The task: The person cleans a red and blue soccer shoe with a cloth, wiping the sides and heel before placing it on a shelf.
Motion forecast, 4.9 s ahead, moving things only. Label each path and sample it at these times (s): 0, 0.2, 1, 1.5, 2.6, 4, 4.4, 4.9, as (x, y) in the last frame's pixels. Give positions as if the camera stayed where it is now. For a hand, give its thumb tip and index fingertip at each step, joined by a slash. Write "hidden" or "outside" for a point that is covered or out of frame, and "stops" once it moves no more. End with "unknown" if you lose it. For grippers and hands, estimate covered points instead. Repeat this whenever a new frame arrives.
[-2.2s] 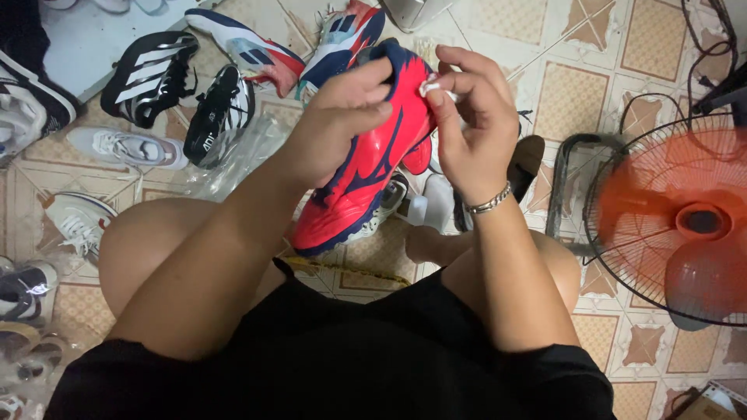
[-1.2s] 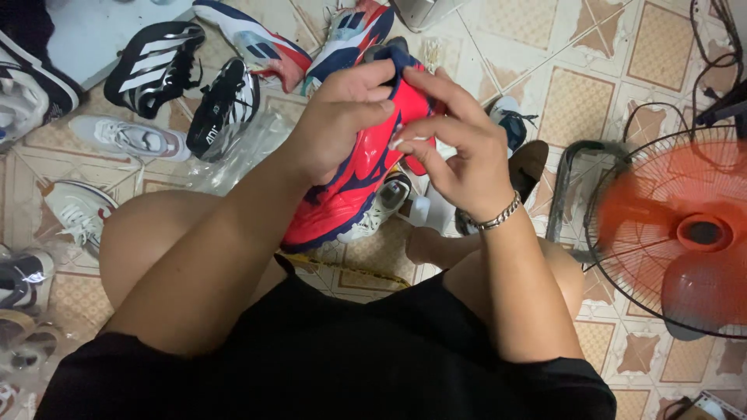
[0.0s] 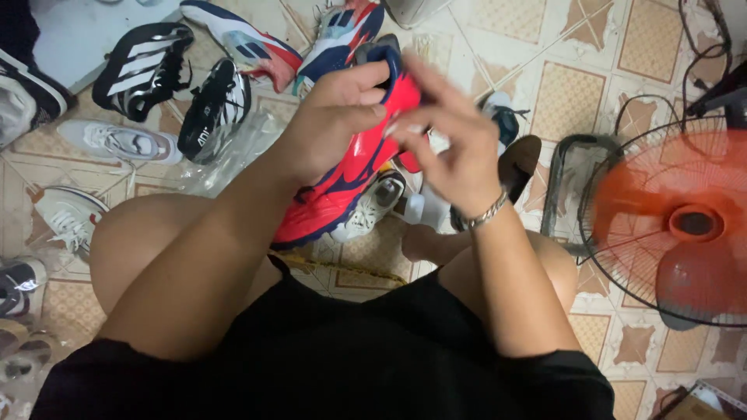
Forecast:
red and navy soccer shoe: (356, 157) (358, 163) (356, 162) (363, 66) (386, 101) (373, 101) stops
small white cloth: (394, 128) (419, 97) (419, 106) hidden hidden (395, 114) (377, 141) (401, 114)
left hand: (384, 119)/(423, 85) (386, 122)/(423, 94) (387, 123)/(425, 85) (327, 42)/outside (399, 150)/(404, 122) (396, 146)/(405, 132) (389, 156)/(397, 146) (391, 155)/(400, 141)
right hand: (404, 126)/(408, 117) (421, 105)/(423, 99) (423, 106)/(425, 101) (438, 105)/(427, 114) (486, 84)/(470, 88) (395, 124)/(398, 120) (392, 141)/(391, 136) (403, 131)/(399, 125)

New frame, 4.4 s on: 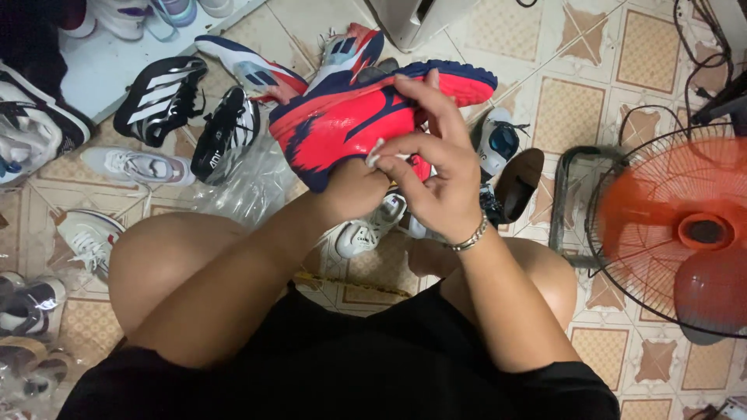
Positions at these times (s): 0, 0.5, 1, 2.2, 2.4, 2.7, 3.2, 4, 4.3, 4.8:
red and navy soccer shoe: (371, 114) (371, 115) (371, 119) (363, 120) (365, 115) (369, 114) (374, 132) (390, 78) (400, 99) (402, 79)
small white cloth: (376, 154) (398, 128) (403, 129) (419, 117) (472, 108) (535, 78) (428, 100) (530, 73) (482, 62) hidden
left hand: (393, 167)/(400, 158) (394, 167)/(402, 153) (395, 167)/(397, 167) (384, 159)/(403, 125) (388, 165)/(399, 126) (403, 160)/(405, 149) (412, 171)/(416, 160) (356, 95)/(384, 80) (366, 108)/(393, 99) (434, 138)/(409, 107)
right hand: (391, 153)/(389, 149) (401, 143)/(396, 138) (406, 135)/(406, 131) (426, 129)/(427, 125) (476, 108)/(480, 109) (532, 86)/(533, 82) (438, 105)/(443, 100) (531, 77)/(534, 76) (489, 68)/(494, 64) (535, 80)/(527, 62)

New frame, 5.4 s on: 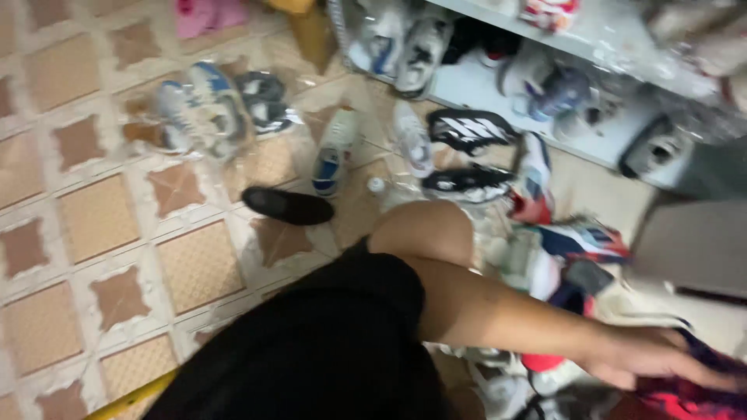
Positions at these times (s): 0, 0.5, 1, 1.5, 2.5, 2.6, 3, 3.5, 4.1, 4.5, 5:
red and navy soccer shoe: (694, 391) (735, 412) outside outside outside outside outside outside outside (745, 403) outside
left hand: (730, 389)/(731, 405) outside/(645, 411) (692, 418)/(720, 418) (641, 414)/(661, 404) outside/(671, 415) outside outside/(686, 409) outside outside/(732, 416) outside/(728, 413) outside/(735, 398)
right hand: (705, 320)/(689, 301) outside/(685, 404) outside outside outside outside outside outside outside outside outside

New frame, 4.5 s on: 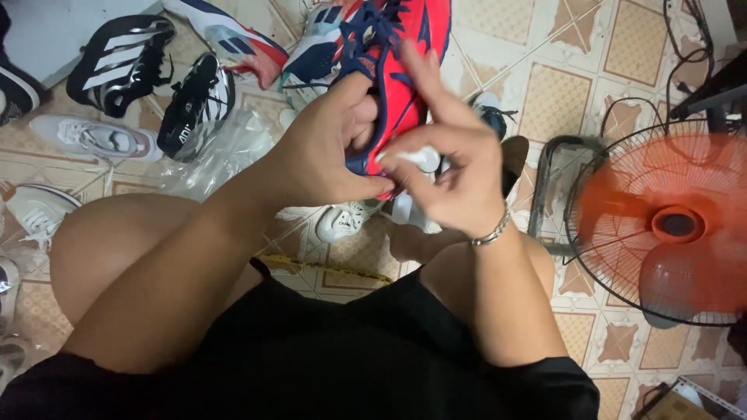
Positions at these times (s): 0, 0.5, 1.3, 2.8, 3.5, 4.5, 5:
red and navy soccer shoe: (397, 82) (396, 67) (385, 51) (381, 52) (401, 70) (402, 71) (394, 60)
small white cloth: (409, 157) (490, 83) (395, 126) (387, 137) (499, 91) (417, 128) (369, 152)
left hand: (389, 190)/(401, 103) (396, 168)/(394, 84) (391, 160)/(368, 101) (388, 166)/(374, 95) (391, 161)/(389, 75) (380, 158)/(376, 54) (391, 160)/(364, 107)
right hand: (399, 147)/(395, 136) (455, 98)/(455, 90) (393, 120)/(403, 111) (386, 124)/(394, 115) (490, 91)/(506, 83) (416, 130)/(427, 111) (381, 148)/(382, 144)

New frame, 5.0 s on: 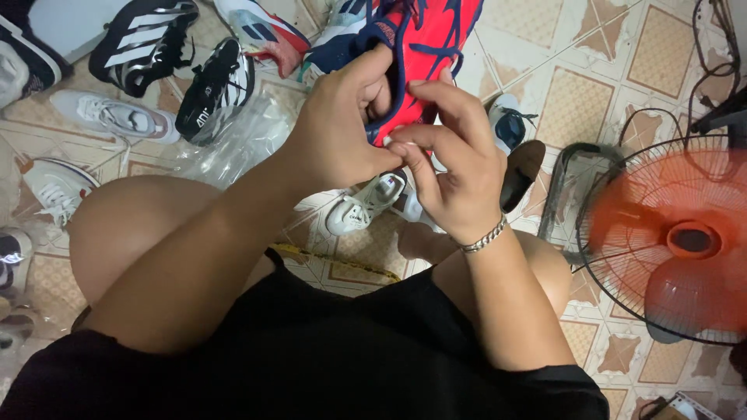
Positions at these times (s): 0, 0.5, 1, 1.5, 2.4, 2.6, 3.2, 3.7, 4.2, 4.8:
red and navy soccer shoe: (423, 47) (465, 69) (483, 79) (466, 65) (459, 94) (449, 105) (365, 28) (414, 42) (408, 36) (405, 47)
small white cloth: (391, 141) (573, 76) (594, 70) (517, 86) (582, 51) (578, 51) hidden hidden hidden hidden
left hand: (411, 150)/(388, 95) (408, 192)/(414, 135) (399, 201)/(382, 159) (401, 191)/(404, 161) (388, 180)/(427, 166) (391, 177)/(423, 160) (369, 79)/(357, 40) (405, 127)/(417, 67) (400, 150)/(421, 87) (365, 111)/(377, 98)
right hand: (403, 138)/(405, 133) (588, 86)/(572, 77) (615, 85)/(606, 63) (513, 89)/(524, 82) (578, 55)/(588, 47) (572, 42)/(580, 34) (441, 77)/(436, 63) (458, 59)/(399, 51) (432, 76)/(392, 76) (444, 85)/(419, 44)

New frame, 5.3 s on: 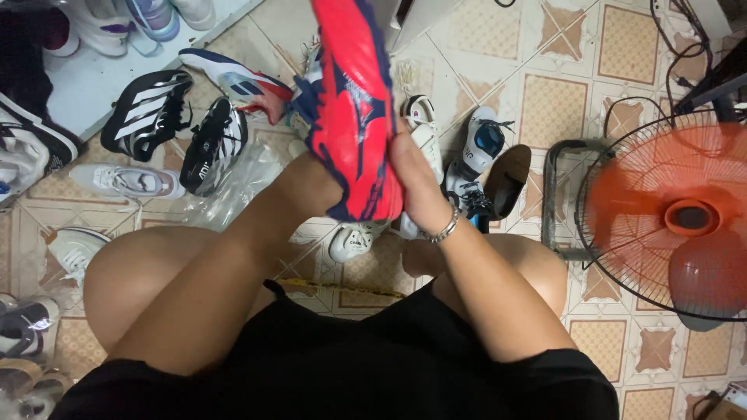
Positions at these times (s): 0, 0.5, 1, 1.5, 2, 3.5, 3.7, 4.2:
red and navy soccer shoe: (356, 107) (328, 133) (396, 116) (393, 116) (385, 128) (357, 130) (318, 104) (268, 79)
red and navy soccer shoe: (429, 182) (429, 182) (429, 182) (429, 182) (429, 182) (429, 182) (390, 118) (385, 123)
left hand: (356, 165)/(370, 149) (357, 154)/(372, 144) (360, 162)/(377, 167) (386, 197)/(387, 182) (374, 149)/(374, 152) (350, 155)/(350, 135) (319, 124)/(324, 111) (258, 117)/(269, 103)
right hand: (399, 140)/(376, 106) (348, 170)/(343, 138) (405, 141)/(390, 119) (405, 147)/(413, 106) (390, 151)/(391, 119) (404, 132)/(374, 141) (390, 171)/(394, 151) (374, 153)/(375, 147)

